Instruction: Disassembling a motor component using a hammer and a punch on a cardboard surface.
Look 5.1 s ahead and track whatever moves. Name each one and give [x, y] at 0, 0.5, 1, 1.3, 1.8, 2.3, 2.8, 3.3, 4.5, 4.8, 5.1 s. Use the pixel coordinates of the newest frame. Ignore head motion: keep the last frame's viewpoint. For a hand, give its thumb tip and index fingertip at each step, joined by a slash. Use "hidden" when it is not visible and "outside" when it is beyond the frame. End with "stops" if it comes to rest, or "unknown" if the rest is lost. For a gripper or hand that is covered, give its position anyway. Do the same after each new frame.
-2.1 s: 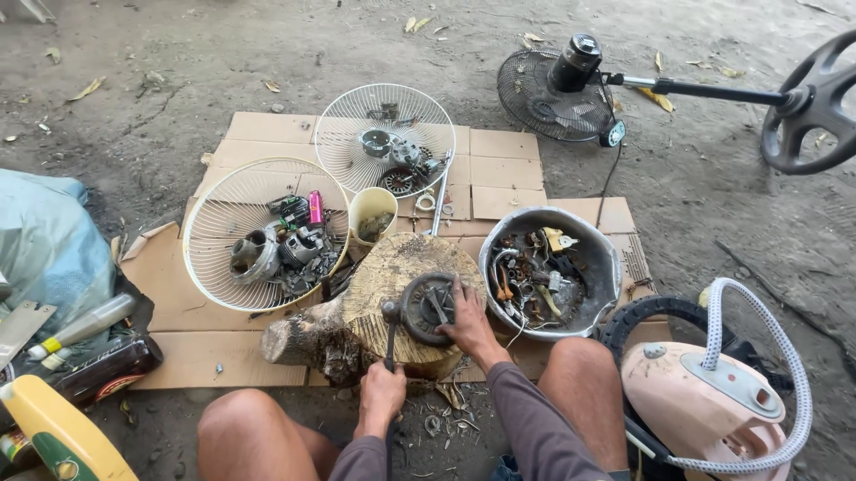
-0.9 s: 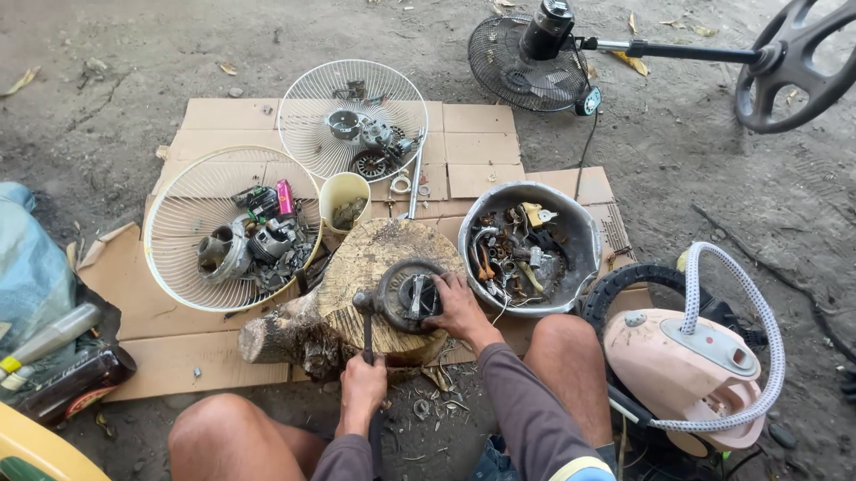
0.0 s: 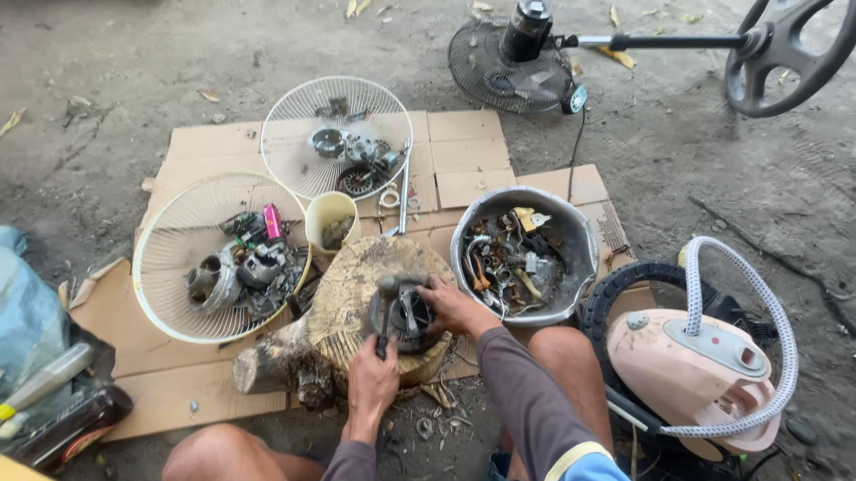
hammer with dark handle: [384, 321] [348, 342] [350, 321] [383, 325] [381, 331] [372, 305] [366, 321] [351, 356] [381, 330] [390, 355] [283, 375]
small metal motor part: [411, 311] [414, 315] [415, 294] [415, 291] [409, 302] [410, 300] [413, 287] [416, 291] [416, 324] stops
round iron weight plate: [404, 314] [406, 314] [404, 293] [407, 294] [400, 309] [404, 308] [403, 300] [410, 301] [403, 311] stops
left hand: [395, 344]/[391, 340] [393, 338]/[392, 318] [360, 349]/[362, 356] [387, 352]/[379, 339] [388, 353]/[386, 351] [387, 337]/[389, 348] [377, 339]/[379, 340] [359, 368]/[364, 376] [389, 369]/[383, 366] [390, 382]/[389, 379] [378, 369]/[357, 357]
right hand: [433, 336]/[413, 289] [432, 336]/[416, 289] [424, 324]/[419, 268] [422, 316]/[423, 264] [416, 327]/[424, 278] [413, 327]/[425, 275] [416, 312]/[425, 262] [401, 309]/[430, 265] [426, 343]/[420, 306] stops

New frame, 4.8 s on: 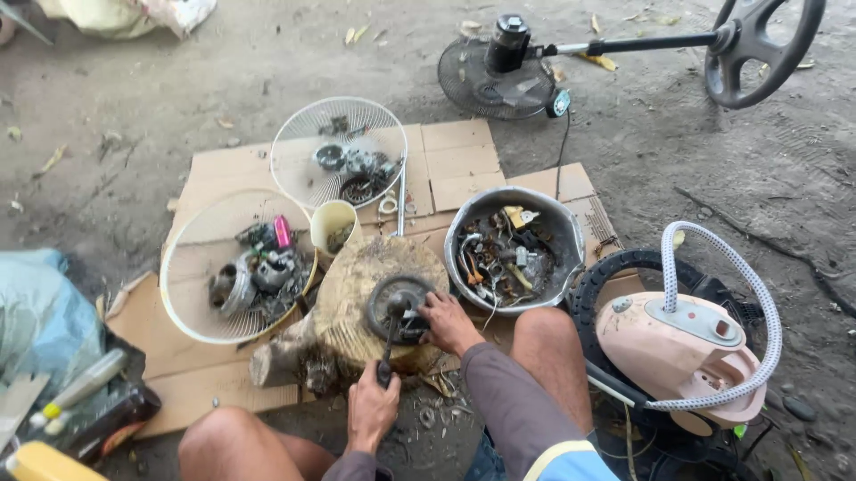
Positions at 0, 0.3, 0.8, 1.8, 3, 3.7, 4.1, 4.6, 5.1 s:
hammer with dark handle: [389, 347] [277, 337] [370, 328] [304, 367] [295, 346] [381, 342] [359, 339] [371, 343] [346, 313]
small metal motor part: [413, 322] [411, 325] [408, 328] [414, 319] [408, 319] [413, 329] [420, 300] [397, 331] [400, 326]
round iron weight plate: [400, 309] [399, 310] [403, 314] [402, 310] [401, 306] [422, 309] [413, 302] [380, 326] [382, 320]
left hand: [390, 373]/[389, 370] [360, 334]/[340, 322] [382, 354]/[380, 359] [332, 361]/[299, 363] [377, 341]/[366, 323] [390, 371]/[385, 371] [374, 377]/[372, 385] [380, 373]/[375, 368] [373, 358]/[371, 358]
right hand: [422, 338]/[418, 304] [420, 342]/[416, 306] [424, 327]/[414, 303] [420, 339]/[421, 305] [416, 335]/[421, 307] [426, 337]/[419, 308] [424, 317]/[429, 290] [411, 339]/[407, 310] [412, 337]/[410, 309]

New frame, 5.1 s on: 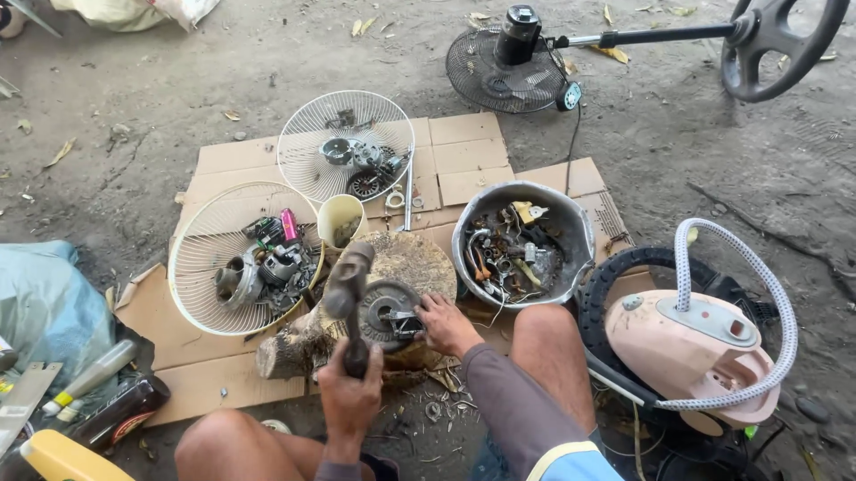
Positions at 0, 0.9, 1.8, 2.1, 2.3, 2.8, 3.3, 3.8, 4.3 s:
hammer with dark handle: [352, 307] [365, 325] [384, 333] [273, 389] [302, 421] [389, 334] [325, 314] [376, 339] [385, 339]
small metal motor part: [405, 322] [401, 312] [410, 319] [408, 327] [404, 325] [413, 325] [412, 318] [414, 316] [414, 303]
left hand: [379, 352]/[377, 353] [382, 365]/[377, 361] [395, 364]/[394, 374] [327, 371]/[292, 366] [363, 361]/[370, 373] [396, 363]/[394, 359] [376, 341]/[366, 326] [385, 355]/[384, 356] [390, 365]/[392, 377]
right hand: [417, 333]/[416, 304] [421, 329]/[416, 294] [422, 333]/[421, 303] [423, 339]/[422, 309] [422, 339]/[422, 309] [425, 331]/[422, 300] [428, 323]/[423, 295] [425, 320]/[427, 291] [401, 336]/[411, 287]

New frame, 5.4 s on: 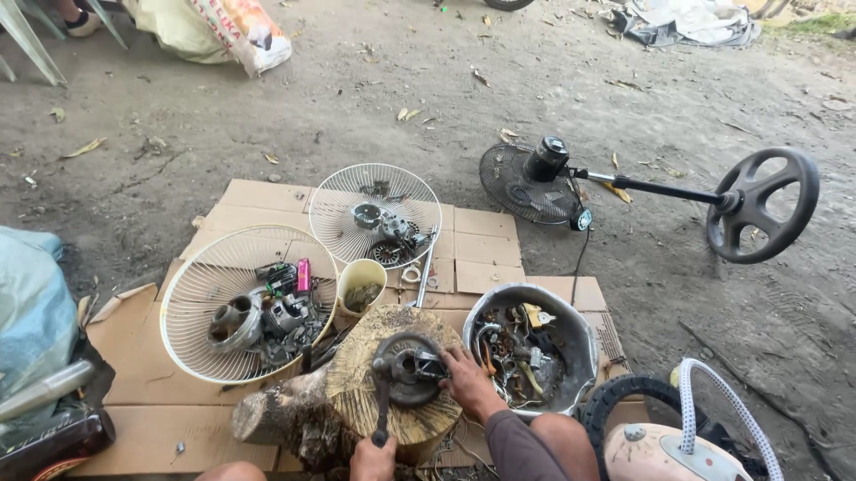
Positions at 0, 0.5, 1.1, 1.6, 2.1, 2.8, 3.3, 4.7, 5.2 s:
hammer with dark handle: [383, 404] [382, 389] [406, 354] [381, 397] [353, 414] [379, 411] [392, 424] stops
small metal motor part: [428, 365] [424, 376] [422, 377] [412, 380] [423, 356] [423, 353] [419, 358] [410, 365] [410, 382]
silver locking pliers: hidden hidden hidden hidden hidden hidden hidden [342, 393] [397, 389]
left hand: [391, 440]/[390, 456] [393, 422]/[388, 437] [420, 391]/[413, 382] [388, 423]/[386, 429] [367, 431]/[375, 436] [396, 420]/[385, 439] [306, 349]/[304, 330] [279, 359]/[286, 359] [357, 337]/[362, 339]
right hand: [443, 381]/[438, 352] [439, 391]/[430, 360] [430, 393]/[429, 360] [427, 384]/[422, 356] [439, 364]/[432, 359] [415, 387]/[426, 344] [416, 394]/[403, 351] [395, 382]/[415, 338] [418, 388]/[415, 346]

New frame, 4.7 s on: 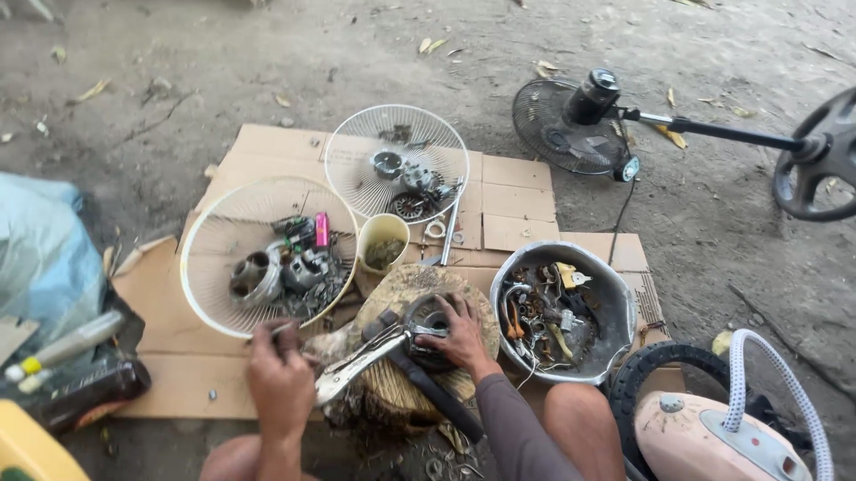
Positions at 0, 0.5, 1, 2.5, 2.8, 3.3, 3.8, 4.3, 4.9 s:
hammer with dark handle: [415, 370] [415, 370] [395, 366] [399, 413] [398, 410] [397, 409] [393, 402] [432, 330] [433, 339]
small metal motor part: [431, 325] [434, 347] stops
silver locking pliers: [358, 363] [417, 355] [475, 330] [472, 330] [471, 327] [471, 326] [465, 330] [464, 329] [467, 335]
left hand: [290, 328]/[297, 327] [373, 303]/[379, 304] [396, 371]/[379, 357] [413, 435]/[412, 431] [413, 428]/[410, 429] [409, 429]/[407, 425] [404, 431]/[400, 428] [422, 386]/[418, 356] [419, 387]/[414, 356]
right hand: [414, 342]/[436, 297] [439, 355]/[436, 311] [468, 358]/[485, 336] [496, 344]/[493, 331] [500, 343]/[494, 326] [500, 341]/[496, 331] [499, 344]/[494, 339] [490, 343]/[488, 341] [486, 352]/[491, 352]

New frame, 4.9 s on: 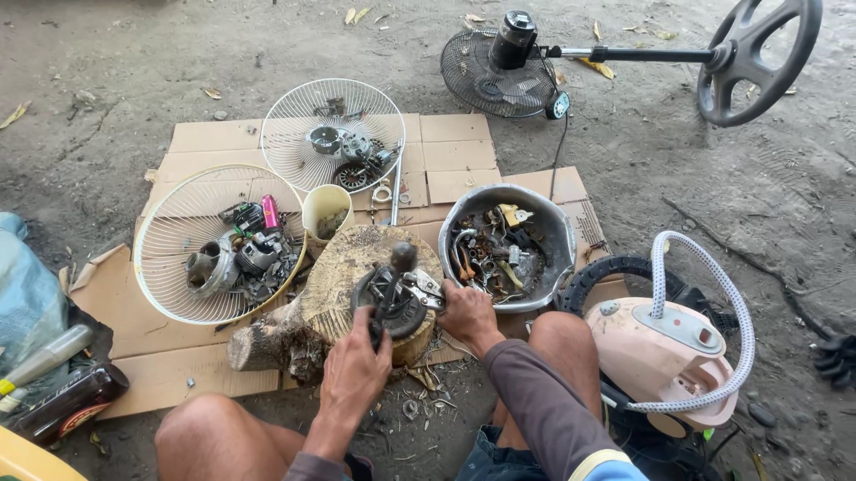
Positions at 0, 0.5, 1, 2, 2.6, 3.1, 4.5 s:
hammer with dark handle: [389, 294] [356, 300] [358, 310] [372, 316] [373, 325] [370, 291] [361, 304]
silver locking pliers: [427, 289] [430, 273] [419, 286] [415, 295] [414, 304] [422, 300] [418, 285]
left hand: [381, 336]/[372, 310] [358, 337]/[349, 326] [363, 338]/[359, 329] [382, 351]/[362, 330] [387, 355]/[380, 347] [394, 307]/[383, 305] [384, 319]/[381, 320]
right hand: [447, 301]/[451, 299] [448, 288]/[455, 290] [426, 297]/[440, 295] [426, 312]/[435, 288] [430, 318]/[437, 301] [429, 317]/[440, 311] [432, 299]/[435, 289]

